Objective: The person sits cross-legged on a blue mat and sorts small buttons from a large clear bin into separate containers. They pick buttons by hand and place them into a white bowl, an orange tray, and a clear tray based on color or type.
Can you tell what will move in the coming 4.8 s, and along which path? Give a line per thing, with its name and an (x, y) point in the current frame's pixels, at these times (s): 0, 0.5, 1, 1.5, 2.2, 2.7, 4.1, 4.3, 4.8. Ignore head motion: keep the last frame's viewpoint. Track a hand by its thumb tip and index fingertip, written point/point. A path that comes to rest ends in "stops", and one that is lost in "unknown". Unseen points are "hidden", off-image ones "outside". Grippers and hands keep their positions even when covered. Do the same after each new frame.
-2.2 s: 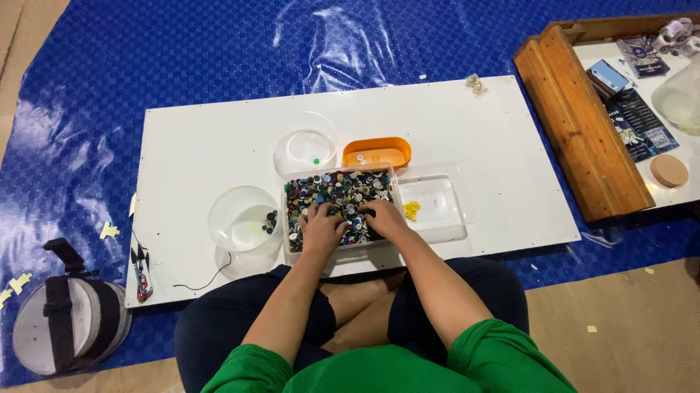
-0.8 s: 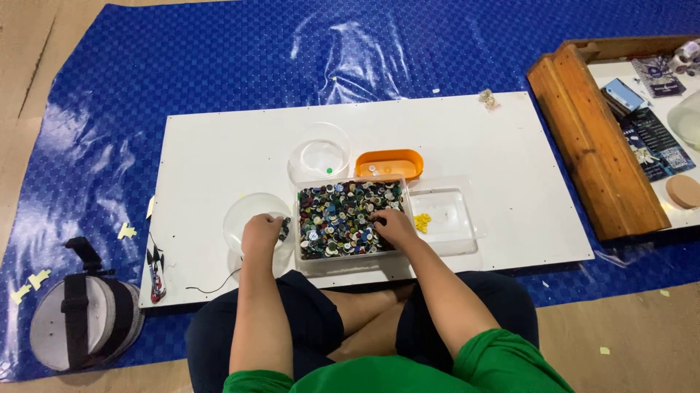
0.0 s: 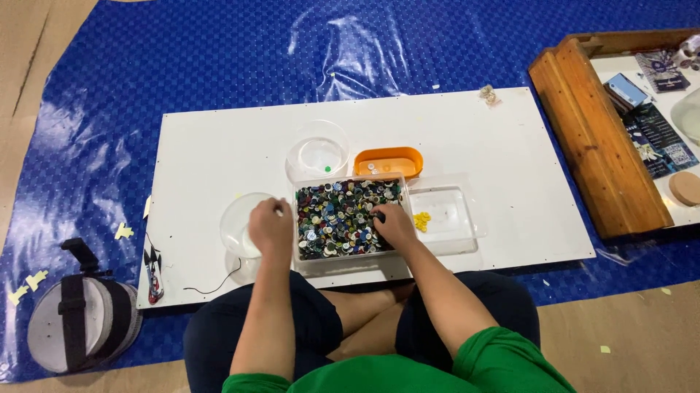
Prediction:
left hand: (283, 203)/(282, 211) (354, 240)/(349, 213) (351, 238)/(343, 213) (335, 235)/(335, 220) (344, 222)/(346, 216) (344, 220)/(348, 213) (349, 238)/(352, 219) stops
right hand: (374, 217)/(371, 211) (349, 240)/(346, 228) (360, 230)/(361, 207) (379, 225)/(374, 214) (379, 210)/(374, 204) (388, 218)/(372, 206) (372, 215)/(368, 210) stops

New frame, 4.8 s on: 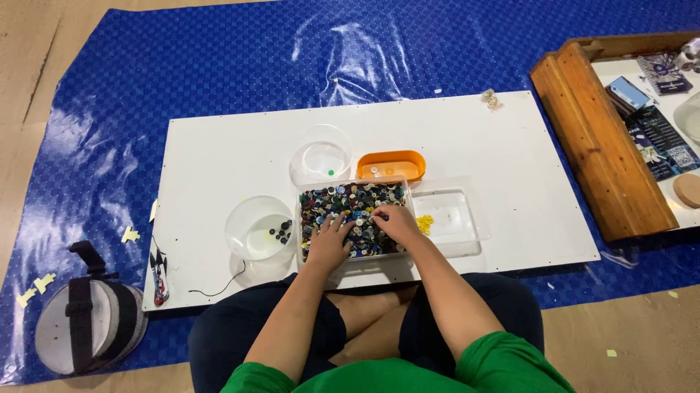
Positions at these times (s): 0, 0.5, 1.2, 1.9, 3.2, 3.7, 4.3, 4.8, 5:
white button: (373, 216) (388, 193) (375, 172) (384, 179) stops
right hand: (373, 218)/(371, 215) (389, 196)/(388, 197) (383, 172)/(377, 167) (394, 198)/(392, 175) (399, 226)/(391, 223) (406, 217)/(395, 210) (396, 224)/(391, 219) (392, 213)/(389, 211) (395, 207)/(391, 202)

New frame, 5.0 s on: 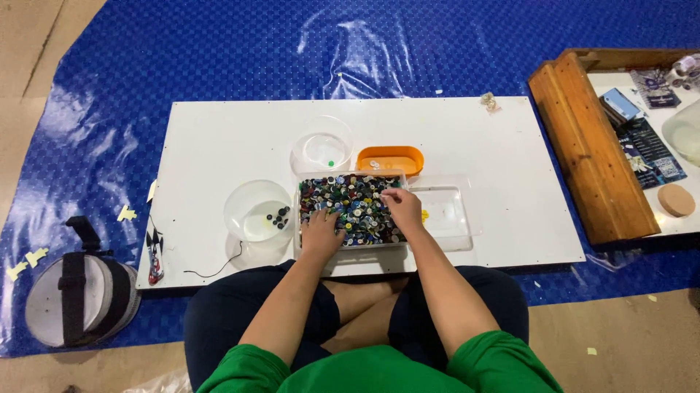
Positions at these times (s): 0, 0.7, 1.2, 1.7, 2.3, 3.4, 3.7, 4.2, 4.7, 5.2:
right hand: (387, 197)/(383, 192) (381, 177)/(383, 165) (387, 183)/(383, 169) (384, 187)/(381, 175) (371, 178)/(367, 166) (356, 181)/(348, 169) (381, 206)/(372, 186) (375, 236)/(375, 215) (373, 227)/(366, 207) (372, 226)/(369, 217)

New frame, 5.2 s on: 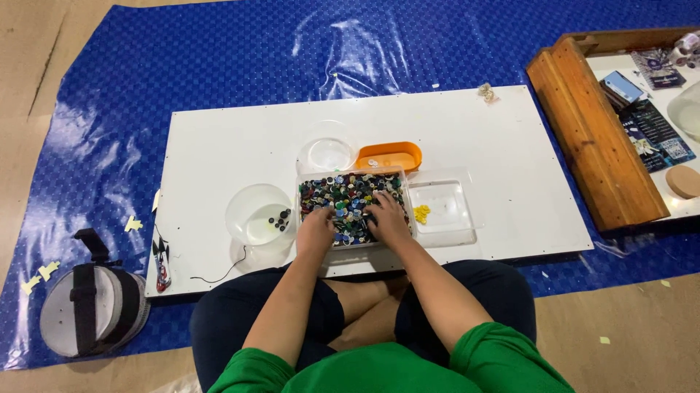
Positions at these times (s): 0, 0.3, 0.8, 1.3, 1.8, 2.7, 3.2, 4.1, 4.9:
white button: hidden hidden hidden hidden hidden (365, 210) (387, 190) (390, 170) (401, 170)
left hand: (329, 222)/(332, 217) (336, 223)/(330, 209) (343, 234)/(336, 215) (332, 224)/(336, 218) (347, 231)/(336, 213) (340, 228)/(337, 213) (329, 224)/(334, 217) (341, 222)/(341, 220) (342, 223)/(343, 222)
right hand: (369, 222)/(365, 213) (368, 219)/(370, 217) (367, 220)/(370, 220) (373, 207)/(376, 212) (377, 206)/(376, 216) (367, 212)/(365, 209) (386, 192)/(388, 194) (393, 168)/(387, 167) (394, 174)/(394, 173)

